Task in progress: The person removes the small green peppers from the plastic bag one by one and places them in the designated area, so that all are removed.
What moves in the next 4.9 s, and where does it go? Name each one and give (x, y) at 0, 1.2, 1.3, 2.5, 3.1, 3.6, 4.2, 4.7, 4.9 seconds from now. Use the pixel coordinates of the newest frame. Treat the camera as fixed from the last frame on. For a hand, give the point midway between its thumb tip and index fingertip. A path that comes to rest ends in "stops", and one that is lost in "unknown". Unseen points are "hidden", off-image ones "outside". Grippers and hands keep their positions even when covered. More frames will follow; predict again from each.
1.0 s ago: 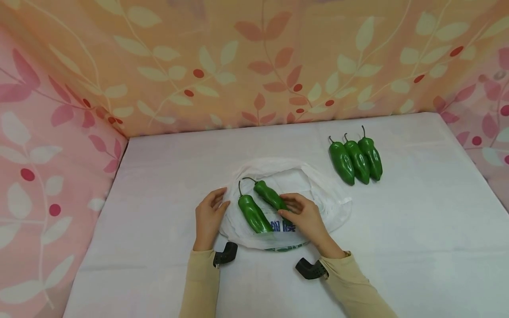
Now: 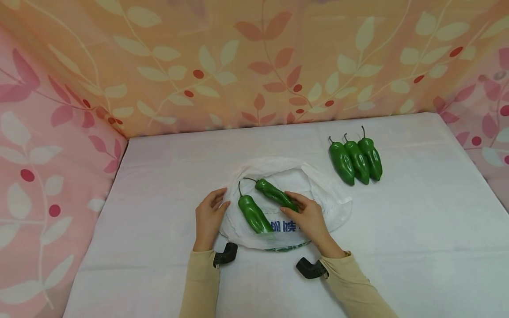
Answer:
green pepper: (276, 194) (282, 191) (283, 190) (300, 178) (311, 175) (323, 169) (333, 166) (346, 162) (355, 161)
right hand: (282, 202) (290, 195) (291, 195) (310, 185) (321, 182) (334, 178) (345, 175) (359, 171) (365, 170)

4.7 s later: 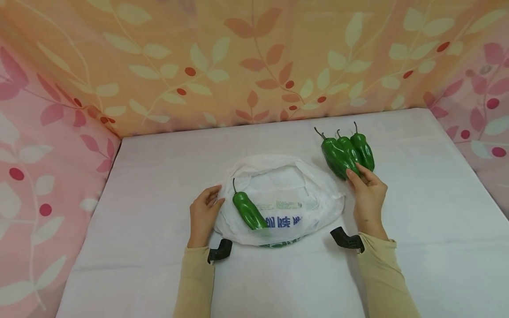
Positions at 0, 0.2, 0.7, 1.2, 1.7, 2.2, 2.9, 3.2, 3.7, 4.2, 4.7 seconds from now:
green pepper: (339, 157) (347, 157) (362, 155) (375, 149) (384, 151) (382, 151) (379, 151) stops
right hand: (351, 166) (357, 164) (368, 163) (381, 157) (389, 155) (389, 153) (386, 155) (388, 155) (384, 156) (389, 156) (379, 156)

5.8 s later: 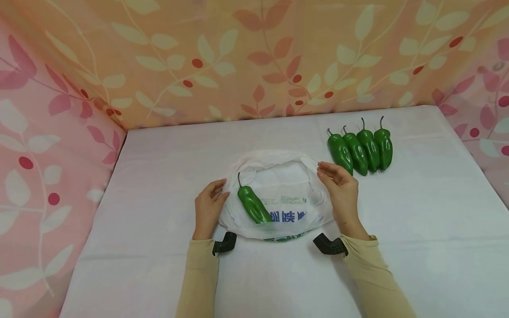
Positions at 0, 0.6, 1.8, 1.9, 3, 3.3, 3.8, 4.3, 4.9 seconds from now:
green pepper: (254, 205) (254, 205) (253, 204) (253, 204) (259, 194) (260, 193) (265, 189) (275, 180) (288, 172)
right hand: (320, 168) (272, 198) (257, 215) (257, 216) (269, 203) (269, 206) (276, 200) (285, 192) (300, 184)

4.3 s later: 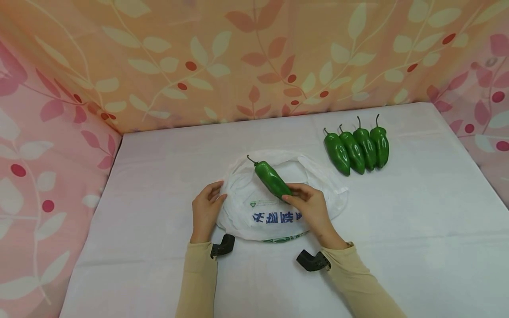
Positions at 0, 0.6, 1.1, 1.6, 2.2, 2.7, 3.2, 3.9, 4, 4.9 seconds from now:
green pepper: (273, 180) (286, 172) (297, 167) (305, 164) (319, 159) (329, 156) (341, 155) (362, 153) (369, 152) (399, 143)
right hand: (283, 193) (297, 184) (307, 179) (314, 176) (327, 171) (337, 168) (347, 166) (369, 164) (374, 164) (405, 151)

